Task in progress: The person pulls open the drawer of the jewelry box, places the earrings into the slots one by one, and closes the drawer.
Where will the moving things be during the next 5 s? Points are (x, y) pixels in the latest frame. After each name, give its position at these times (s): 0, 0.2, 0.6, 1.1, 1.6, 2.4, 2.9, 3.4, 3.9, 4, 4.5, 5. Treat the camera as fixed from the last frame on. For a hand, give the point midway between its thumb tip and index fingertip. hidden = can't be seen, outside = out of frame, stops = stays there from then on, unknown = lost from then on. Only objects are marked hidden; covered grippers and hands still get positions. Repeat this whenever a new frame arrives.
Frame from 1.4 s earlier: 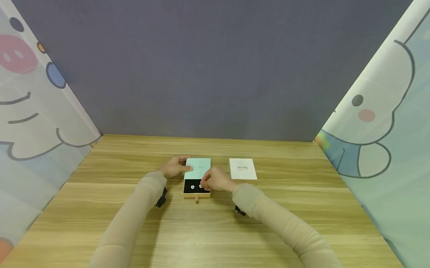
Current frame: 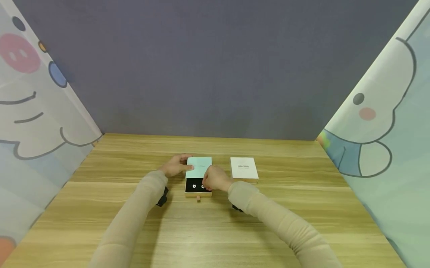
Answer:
right hand: (202, 189) (203, 189) (202, 188) (203, 188) (203, 209) (192, 205) (192, 202) (193, 198) (193, 194) (193, 194) (193, 191) (193, 187)

